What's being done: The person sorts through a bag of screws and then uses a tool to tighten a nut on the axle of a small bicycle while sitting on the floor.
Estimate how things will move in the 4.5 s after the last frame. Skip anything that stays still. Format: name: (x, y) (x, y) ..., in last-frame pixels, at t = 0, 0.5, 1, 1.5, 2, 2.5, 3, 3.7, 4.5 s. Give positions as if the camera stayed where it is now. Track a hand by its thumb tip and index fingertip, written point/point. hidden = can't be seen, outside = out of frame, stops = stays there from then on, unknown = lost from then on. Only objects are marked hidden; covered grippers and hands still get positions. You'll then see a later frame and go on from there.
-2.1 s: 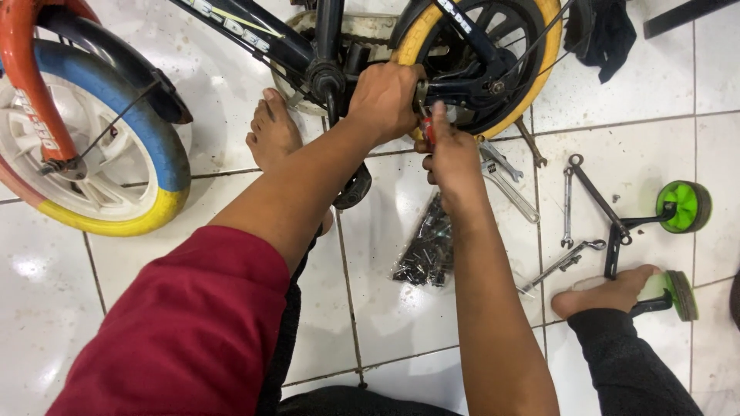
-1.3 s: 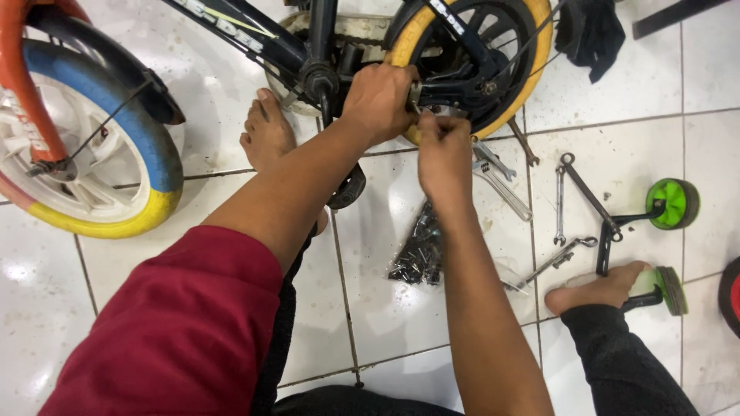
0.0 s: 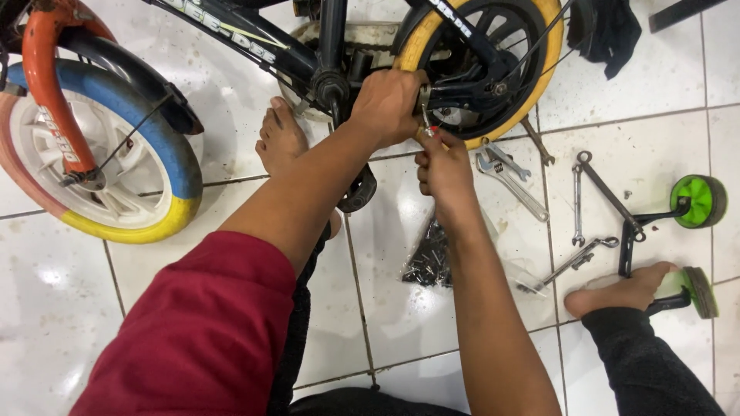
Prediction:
red-handled screwdriver: (429, 132) (431, 118) (446, 126) (433, 134) (445, 136) (436, 133) stops
right hand: (419, 130)/(431, 142) (438, 109)/(431, 151) (431, 121)/(449, 129) (423, 145)/(439, 130) (437, 138)/(447, 124) (429, 140)/(441, 120) (422, 138)/(441, 123) (421, 121)/(445, 126) (426, 138)/(440, 134)

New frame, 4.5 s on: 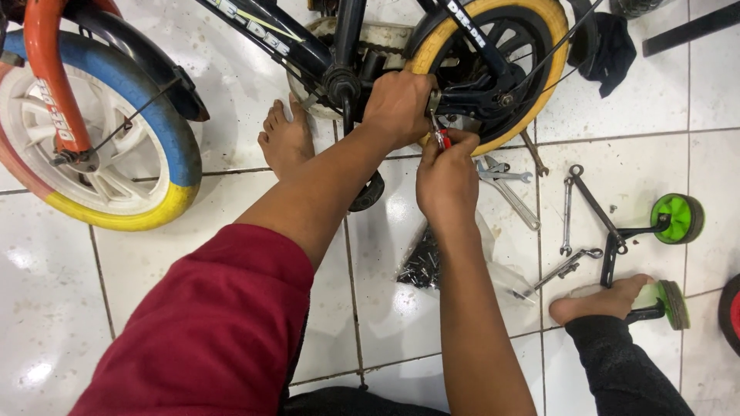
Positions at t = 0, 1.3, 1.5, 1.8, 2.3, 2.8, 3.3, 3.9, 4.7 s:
right hand: (435, 141)/(449, 138) (441, 140)/(456, 132) (435, 131)/(454, 132) (437, 125)/(424, 165) (458, 119)/(430, 147) (427, 139)/(446, 146) (449, 140)/(443, 139) (438, 116)/(426, 165) (440, 130)/(443, 148)

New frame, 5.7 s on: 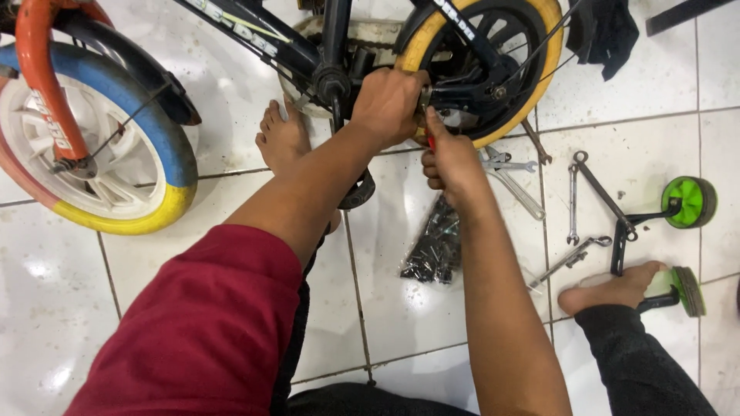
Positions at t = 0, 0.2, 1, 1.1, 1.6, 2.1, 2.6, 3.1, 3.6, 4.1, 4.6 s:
red-handled screwdriver: (430, 136) (430, 129) (432, 134) (442, 138) (439, 133) (429, 127) (439, 132) (433, 130) (425, 126) (430, 131) (426, 115)
left hand: (413, 111)/(420, 88) (412, 116)/(421, 86) (415, 126)/(422, 86) (410, 111)/(422, 88) (420, 120)/(422, 87) (411, 117)/(421, 88) (416, 119)/(422, 83) (410, 116)/(422, 84) (402, 110)/(423, 80) (412, 108)/(420, 87) (409, 100)/(418, 95)
right hand: (427, 106)/(421, 139) (435, 106)/(424, 135) (443, 124)/(435, 121) (436, 133)/(439, 125) (429, 135)/(442, 119) (416, 121)/(431, 117) (450, 127)/(432, 126) (423, 123)/(432, 119) (441, 109)/(429, 135) (444, 113)/(429, 130) (420, 114)/(433, 117)

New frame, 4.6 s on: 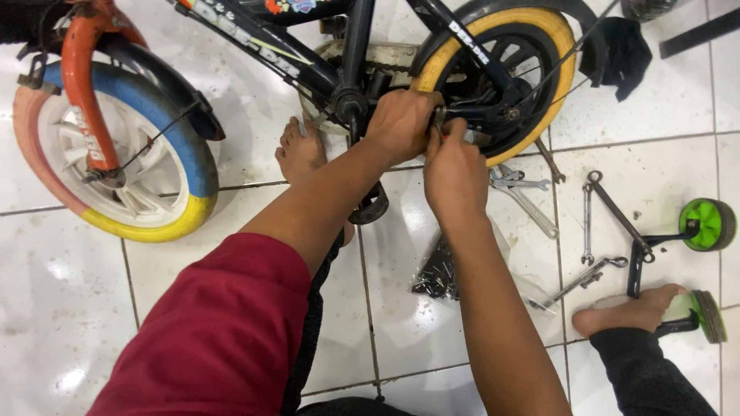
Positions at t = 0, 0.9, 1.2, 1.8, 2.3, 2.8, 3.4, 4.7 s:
red-handled screwdriver: (441, 134) (444, 148) (442, 137) (444, 156) (441, 137) (447, 151) stops
left hand: (424, 119)/(432, 114) (425, 135)/(438, 102) (422, 129)/(436, 108) (420, 132)/(437, 106) (420, 128)/(434, 109) (427, 133)/(433, 108) stops
right hand: (435, 133)/(447, 136) (436, 144)/(443, 139) (437, 136)/(446, 143) (447, 130)/(440, 138) (431, 144)/(445, 137) (442, 130)/(443, 138) (442, 143)/(450, 136) (437, 149)/(449, 134)

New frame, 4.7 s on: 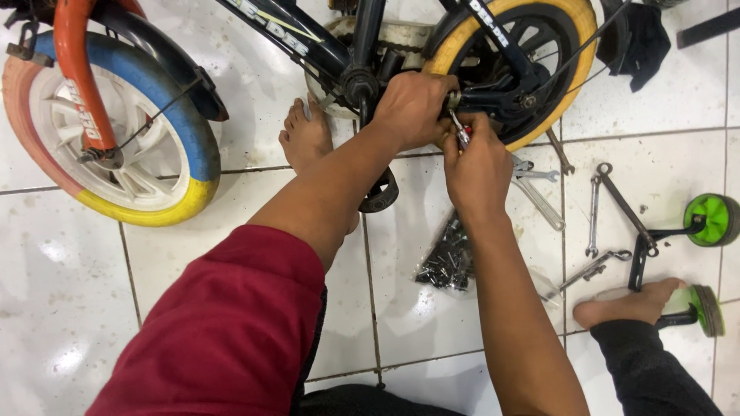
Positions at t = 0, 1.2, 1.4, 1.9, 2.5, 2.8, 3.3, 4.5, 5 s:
red-handled screwdriver: (462, 134) (479, 159) (457, 166) (466, 170) (473, 146) (467, 146) (451, 139) (458, 138) (458, 143)
left hand: (442, 120)/(450, 94) (445, 138)/(449, 92) (439, 138)/(446, 97) (433, 128)/(443, 95) (404, 117)/(449, 83) (396, 110)/(440, 83) (402, 108)/(438, 86) (410, 116)/(399, 123) (407, 114)/(399, 119)
right hand: (450, 136)/(462, 121) (470, 149)/(477, 141) (446, 156)/(452, 137) (455, 157)/(465, 148) (462, 137)/(467, 130) (445, 130)/(466, 120) (438, 123)/(439, 119) (446, 125)/(443, 118) (445, 125)/(443, 120)

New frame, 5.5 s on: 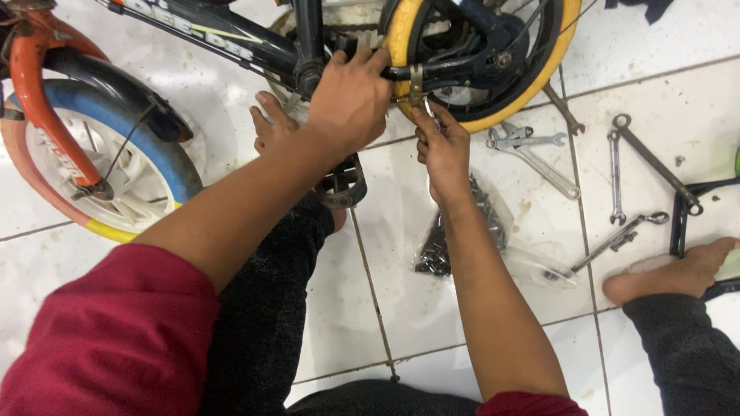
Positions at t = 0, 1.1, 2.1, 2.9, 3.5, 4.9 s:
red-handled screwdriver: (432, 117) (431, 123) (423, 109) (428, 117) (424, 108) (424, 93)
left hand: (372, 105)/(370, 105) (405, 99)/(419, 63) (392, 92)/(420, 64) (402, 97)/(421, 65) stops
right hand: (415, 109)/(418, 99) (419, 113)/(422, 104) (412, 107)/(419, 102) (425, 87)/(417, 99) (409, 107)/(423, 103) (418, 87)/(427, 99)

